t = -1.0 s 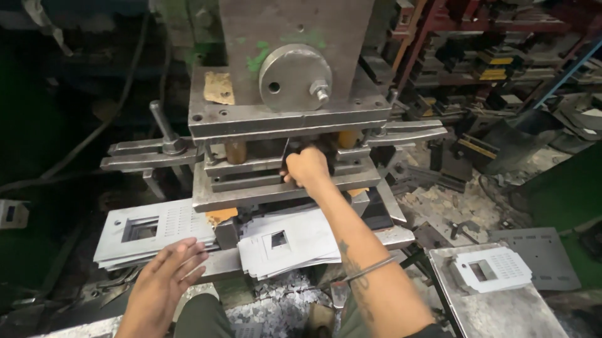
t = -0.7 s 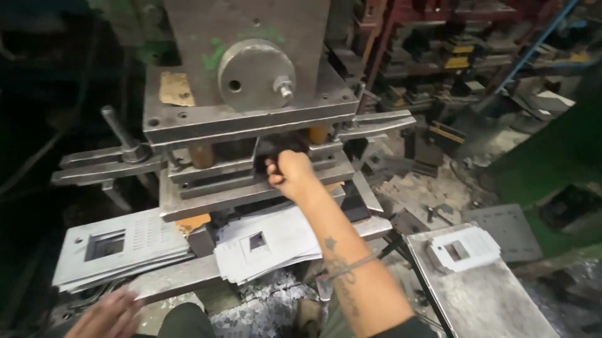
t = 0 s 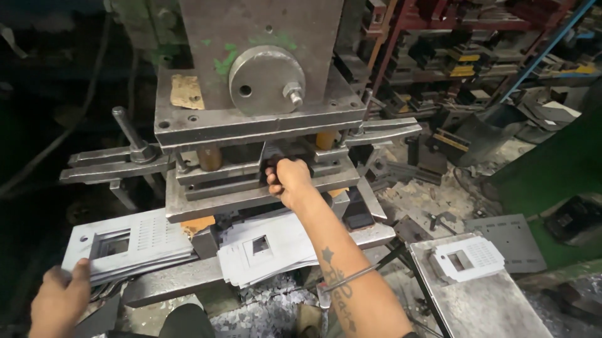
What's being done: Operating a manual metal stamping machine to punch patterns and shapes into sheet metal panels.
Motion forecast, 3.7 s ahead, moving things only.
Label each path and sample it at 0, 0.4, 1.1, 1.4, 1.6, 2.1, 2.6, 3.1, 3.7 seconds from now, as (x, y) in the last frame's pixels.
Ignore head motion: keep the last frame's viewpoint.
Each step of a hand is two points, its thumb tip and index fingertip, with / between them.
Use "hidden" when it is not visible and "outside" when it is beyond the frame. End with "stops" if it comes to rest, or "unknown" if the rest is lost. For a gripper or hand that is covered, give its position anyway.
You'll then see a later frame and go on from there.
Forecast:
white slotted sheet metal panel: (259, 177) (255, 181) (261, 248) stops
white slotted sheet metal panel: (130, 240) (116, 245) (172, 241) (271, 182) (260, 175) (266, 177) (263, 176) (264, 181) (277, 208)
white slotted sheet metal panel: hidden hidden (91, 252) (91, 252) (91, 252) (91, 252) (91, 252) (90, 250) (49, 292)
left hand: (83, 264)/(59, 277) (65, 280)/(58, 283) (90, 286)/(106, 280) (212, 214)/(227, 212) (209, 219)/(231, 216) (141, 336)/(146, 323) (44, 280)/(37, 288) (42, 285)/(44, 290) (22, 329)/(36, 320)
right hand: (279, 167)/(276, 163) (278, 166)/(270, 165) (293, 261)/(290, 276) (286, 209)/(274, 206) (277, 170)/(269, 173) (289, 165)/(283, 163) (287, 170)/(280, 165) (285, 171)/(278, 165) (302, 229)/(298, 236)

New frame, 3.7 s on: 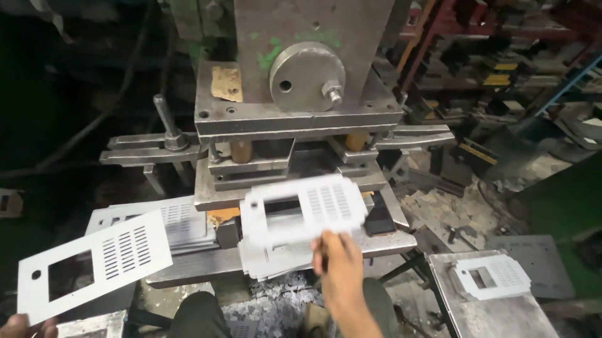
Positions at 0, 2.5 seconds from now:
white slotted sheet metal panel: (303, 207) (297, 238)
white slotted sheet metal panel: (96, 265) (290, 169)
left hand: (55, 295)/(67, 289) (70, 267)/(74, 272)
right hand: (326, 231)/(322, 238) (311, 168)/(307, 161)

